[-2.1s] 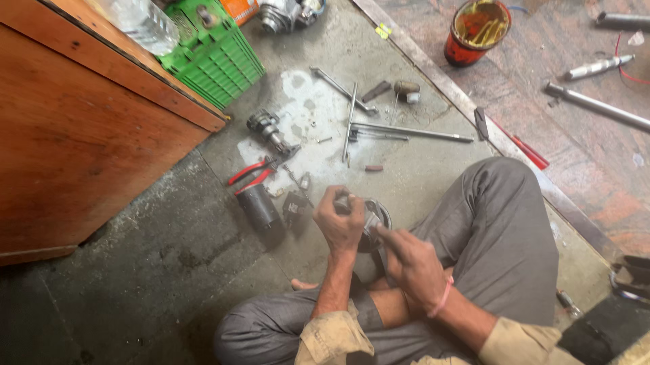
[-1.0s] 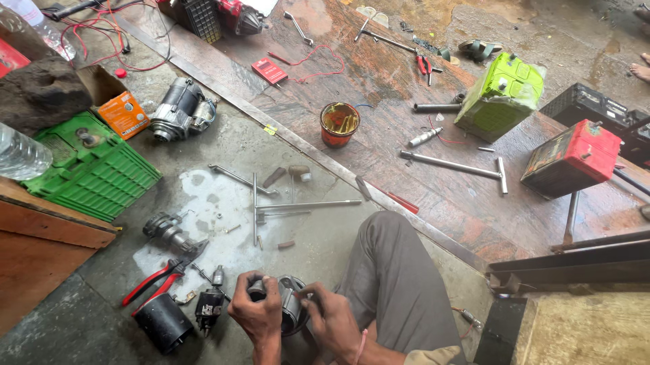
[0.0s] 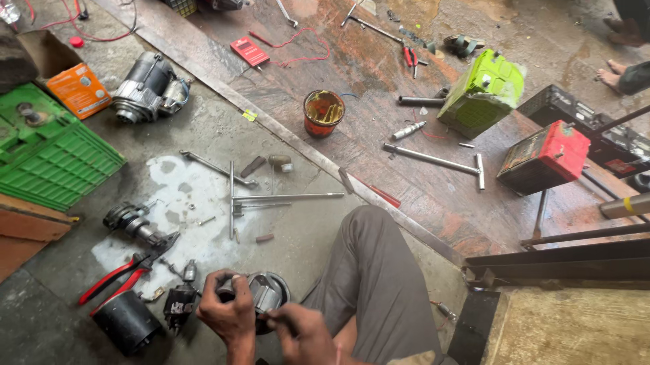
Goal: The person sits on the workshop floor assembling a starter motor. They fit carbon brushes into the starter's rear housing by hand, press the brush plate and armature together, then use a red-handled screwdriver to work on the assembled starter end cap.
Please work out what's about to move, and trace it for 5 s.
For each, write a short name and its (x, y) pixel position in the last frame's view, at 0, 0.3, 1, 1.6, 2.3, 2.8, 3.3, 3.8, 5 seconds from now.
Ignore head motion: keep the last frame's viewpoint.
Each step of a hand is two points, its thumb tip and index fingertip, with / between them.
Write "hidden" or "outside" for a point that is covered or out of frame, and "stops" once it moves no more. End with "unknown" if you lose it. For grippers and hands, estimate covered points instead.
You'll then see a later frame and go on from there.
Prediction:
silver cast-metal starter housing: (258, 297) (259, 297) (273, 303) (270, 304) (270, 299) (271, 302) (268, 302) stops
folded reddish sandpaper strip: (264, 316) (273, 307) (290, 291) (287, 293) (282, 309) (287, 291) (278, 319) (294, 293) (288, 297)
left hand: (234, 277)/(231, 277) (238, 276)/(234, 277) (246, 284)/(246, 281) (244, 286)/(245, 282) (246, 285)/(246, 281) (246, 285)/(245, 282) (242, 288)/(242, 284) (242, 287)/(242, 284) (238, 291)/(240, 286)
right hand: (274, 317)/(272, 309) (277, 309)/(277, 301) (298, 306)/(291, 296) (298, 309)/(290, 297) (296, 310)/(285, 302) (299, 307)/(287, 297) (292, 326)/(280, 315) (301, 307)/(293, 301) (295, 309)/(292, 299)

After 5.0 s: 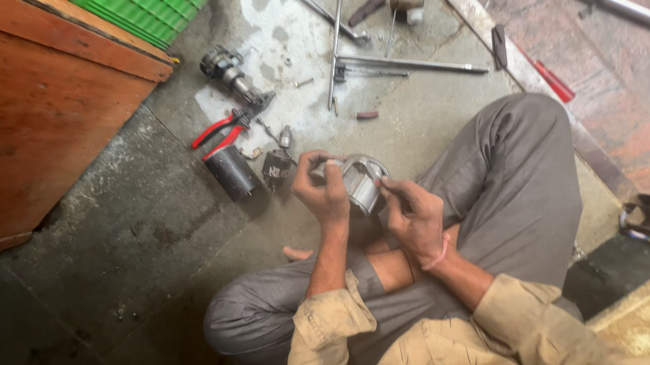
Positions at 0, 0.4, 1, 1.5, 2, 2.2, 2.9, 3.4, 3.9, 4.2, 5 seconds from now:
folded reddish sandpaper strip: (379, 182) (377, 194) (375, 192) (375, 184) (378, 191) (373, 198) (378, 181) (378, 193) (375, 203) (370, 203) (367, 201)

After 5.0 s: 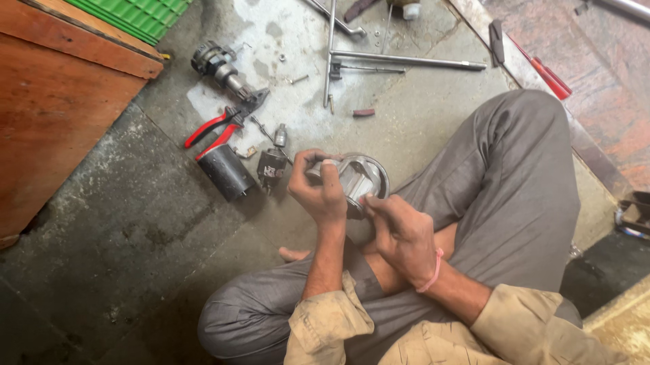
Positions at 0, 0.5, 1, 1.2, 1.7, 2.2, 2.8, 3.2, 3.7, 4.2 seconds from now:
silver cast-metal starter housing: (350, 182) (359, 183) (363, 193) (362, 190) (360, 188) (358, 192) (350, 194) (347, 199) (346, 198) (348, 192)
folded reddish sandpaper strip: (364, 201) (412, 182) (392, 212) (384, 215) (382, 211) (390, 211) (392, 208) (384, 195) (380, 210) (395, 197)
left hand: (327, 163)/(328, 158) (352, 166)/(354, 158) (342, 180)/(354, 188) (341, 184)/(354, 191) (342, 182)/(357, 191) (328, 185)/(348, 191) (296, 179)/(316, 184) (283, 181)/(307, 185) (275, 177)/(301, 177) (277, 170)/(308, 171)
right hand: (373, 203)/(369, 193) (419, 188)/(416, 178) (409, 222)/(396, 205) (402, 225)/(390, 210) (404, 221)/(388, 207) (415, 220)/(396, 206) (418, 219)/(401, 206) (410, 213)/(391, 194) (402, 230)/(386, 210) (408, 206)/(397, 193)

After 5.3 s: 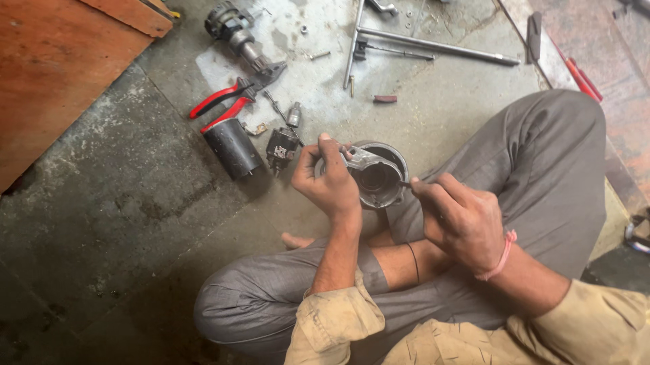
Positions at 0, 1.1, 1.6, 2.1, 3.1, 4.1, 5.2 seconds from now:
folded reddish sandpaper strip: (406, 185) (408, 182) (406, 188) (401, 191) (424, 163) (403, 174) (394, 170)
left hand: (325, 137)/(340, 154) (330, 131)/(343, 151) (328, 130)/(340, 150) (327, 128)/(341, 146) (313, 136)/(334, 144) (303, 149)/(326, 151) (318, 143)/(329, 148)
right hand: (429, 201)/(413, 185) (432, 194)/(416, 182) (421, 199)/(409, 184) (418, 215)/(404, 190) (430, 176)/(426, 159) (407, 182)/(404, 169) (421, 186)/(401, 169)

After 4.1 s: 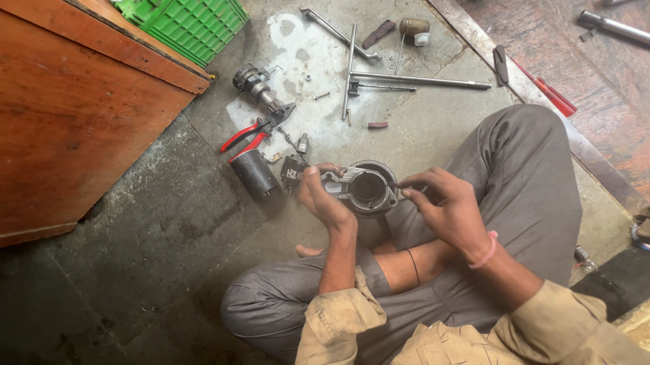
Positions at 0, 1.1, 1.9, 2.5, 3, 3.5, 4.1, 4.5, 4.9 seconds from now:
silver cast-metal starter housing: (361, 189) (362, 185) (364, 179) (365, 175) (363, 174) (360, 177) (357, 181) stops
folded reddish sandpaper strip: (401, 187) (395, 185) (396, 173) (397, 174) (391, 172) (385, 183) (384, 189) (381, 191) (387, 181)
left hand: (312, 171)/(332, 172) (326, 166)/(335, 169) (329, 157)/(336, 163) (332, 155)/(337, 159) (330, 152)/(334, 157) (328, 155)/(333, 158) (326, 157)/(331, 162) stops
right hand: (406, 194)/(401, 182) (421, 198)/(400, 183) (418, 184)/(402, 172) (415, 185)/(399, 175) (410, 182)/(397, 172) (403, 196)/(391, 181) (405, 205)/(388, 186) (403, 211)/(387, 189) (409, 203)/(392, 180)

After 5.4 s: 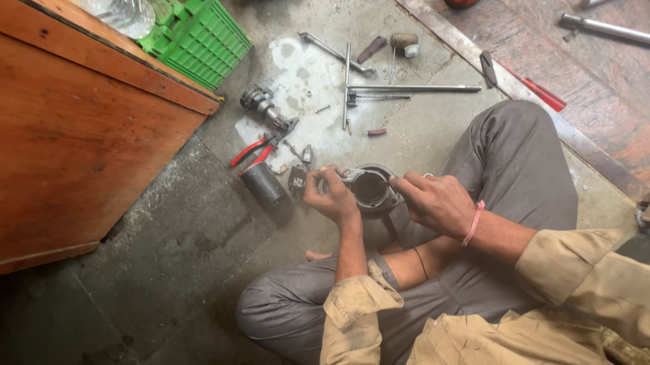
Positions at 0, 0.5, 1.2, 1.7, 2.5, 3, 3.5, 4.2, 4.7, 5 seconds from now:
folded reddish sandpaper strip: (389, 181) (400, 196) (415, 186) (388, 192) (393, 189) stops
left hand: (325, 169)/(335, 172) (322, 168)/(332, 171) (320, 179)/(331, 179) (320, 193)/(335, 197) stops
right hand: (410, 196)/(394, 179) (409, 198)/(407, 191) (425, 200)/(417, 184) (400, 199)/(398, 190) (400, 197)/(402, 183) (397, 199)/(391, 177) (401, 189)/(393, 185) (403, 193)/(393, 187) stops

